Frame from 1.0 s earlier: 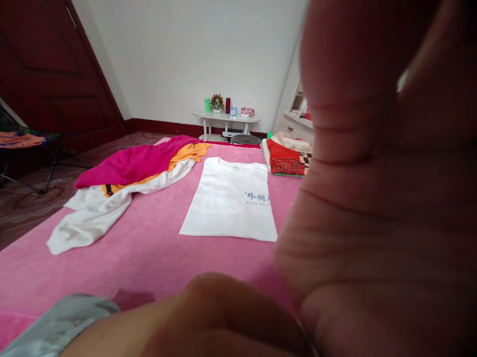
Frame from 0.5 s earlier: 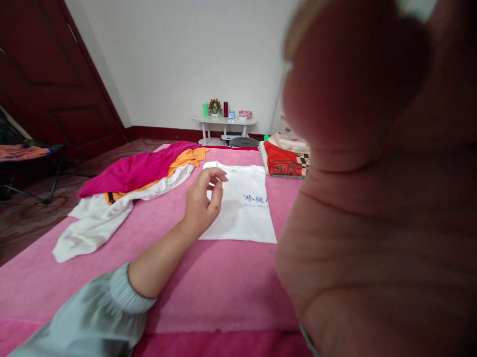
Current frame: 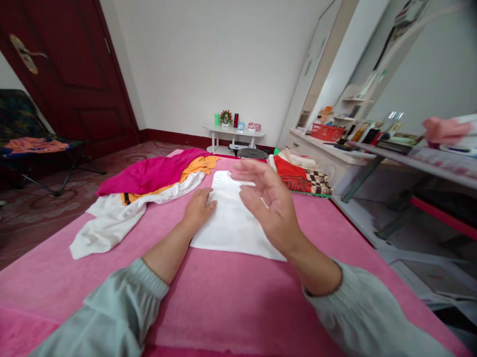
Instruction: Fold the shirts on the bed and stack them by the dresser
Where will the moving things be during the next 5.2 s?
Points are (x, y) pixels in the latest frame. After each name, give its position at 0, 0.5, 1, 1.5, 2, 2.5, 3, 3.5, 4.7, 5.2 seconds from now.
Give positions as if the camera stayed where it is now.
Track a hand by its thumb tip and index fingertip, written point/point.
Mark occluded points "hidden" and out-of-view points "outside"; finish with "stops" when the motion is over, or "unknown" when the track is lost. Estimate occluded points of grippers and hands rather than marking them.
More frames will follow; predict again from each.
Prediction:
white T-shirt with blue lettering: (231, 218) (240, 215) (247, 204) (278, 188) (303, 159) (302, 163) (299, 175) (302, 168) hidden (303, 169)
left hand: (213, 202)/(213, 193) (219, 211)/(214, 211) (269, 244)/(274, 236) (222, 198)/(225, 199) (230, 209)/(236, 210) stops
right hand: (242, 199)/(243, 180) (269, 218)/(274, 218) (244, 198)/(257, 188) (273, 162)/(267, 162) (309, 147)/(313, 143) (328, 152)/(328, 147) (301, 166)/(300, 166) (290, 167)/(293, 162) unknown

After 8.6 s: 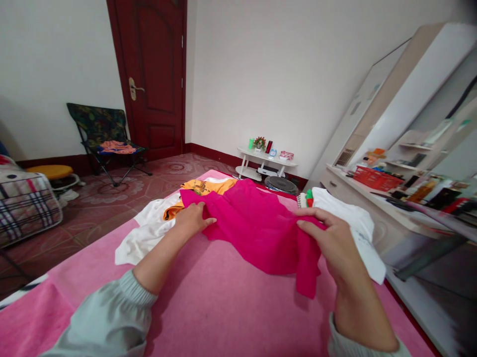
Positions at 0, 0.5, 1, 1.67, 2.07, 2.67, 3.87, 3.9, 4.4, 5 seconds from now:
magenta T-shirt: (255, 226) (228, 271) (252, 258) (304, 254) (273, 209) (257, 212) (251, 217) (247, 220) (251, 271) (247, 263)
left hand: (215, 218)/(205, 206) (212, 207)/(214, 209) (255, 236)/(253, 219) outside/(293, 344) unknown
right hand: (302, 224)/(299, 215) (232, 260)/(227, 237) (291, 212)/(290, 217) (351, 211)/(358, 213) (374, 210)/(370, 213) (323, 211)/(331, 201) (321, 224)/(323, 226) (327, 226)/(327, 229) (302, 225)/(294, 225) (291, 236)/(295, 227)

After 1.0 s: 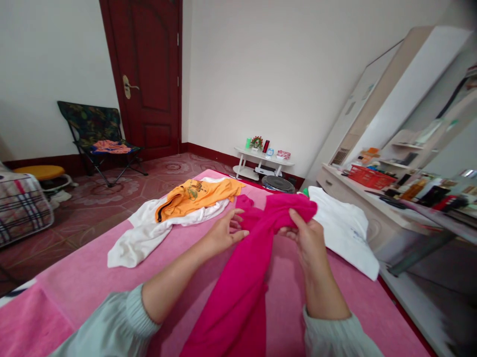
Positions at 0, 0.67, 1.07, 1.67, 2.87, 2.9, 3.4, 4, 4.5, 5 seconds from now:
magenta T-shirt: (247, 258) (299, 252) (269, 208) (253, 211) (246, 217) (242, 219) (246, 270) (244, 262) (244, 251) (248, 250)
left hand: (251, 235)/(249, 218) outside/(288, 342) unknown
right hand: (286, 211)/(286, 216) (345, 209)/(352, 211) (366, 207)/(363, 211) (318, 209)/(326, 199) (316, 222)/(318, 224) (322, 224)/(321, 227) (297, 223)/(290, 223) (287, 234)/(291, 225) (285, 219)/(288, 216) (287, 218)/(284, 212)

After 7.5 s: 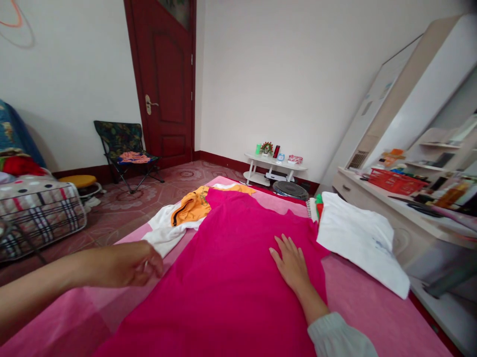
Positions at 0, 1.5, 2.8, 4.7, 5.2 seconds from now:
magenta T-shirt: (238, 273) (253, 251) (256, 269) (232, 272) (239, 273)
left hand: (162, 267)/(172, 271) (254, 221)/(257, 215) (259, 225)/(254, 213) (190, 239)/(191, 237) unknown
right hand: (273, 249)/(276, 238) (262, 204)/(264, 203) (282, 265)/(284, 246) (239, 264)/(243, 240) (239, 260)/(240, 243)

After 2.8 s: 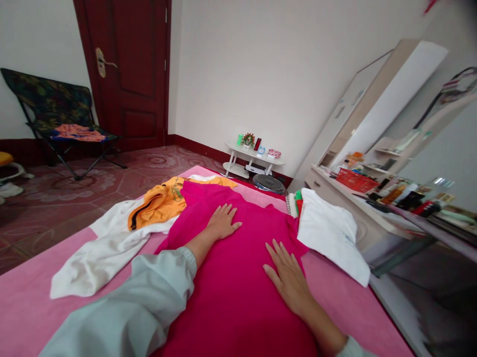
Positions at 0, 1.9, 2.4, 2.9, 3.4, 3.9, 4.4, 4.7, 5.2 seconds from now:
magenta T-shirt: (237, 273) (210, 285) (219, 282) (226, 280) (227, 290) (232, 301) (250, 272) (252, 263) (251, 255)
left hand: (242, 223)/(236, 210) (155, 253)/(157, 246) unknown
right hand: (265, 267)/(267, 245) (221, 277)/(225, 244) (220, 269)/(221, 246) (227, 264)/(228, 243) (254, 242)/(256, 234) (253, 225)/(255, 217) (262, 224)/(263, 217) (261, 224)/(263, 216) (251, 212)/(256, 204)

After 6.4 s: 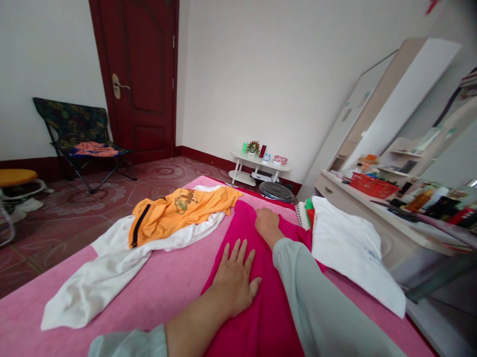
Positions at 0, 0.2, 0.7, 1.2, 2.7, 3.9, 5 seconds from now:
magenta T-shirt: (264, 283) (263, 279) (260, 274) (265, 291) outside (268, 310) outside
right hand: (255, 218)/(254, 215) (248, 209)/(249, 201) (242, 205)/(248, 196) (260, 235)/(264, 224) unknown

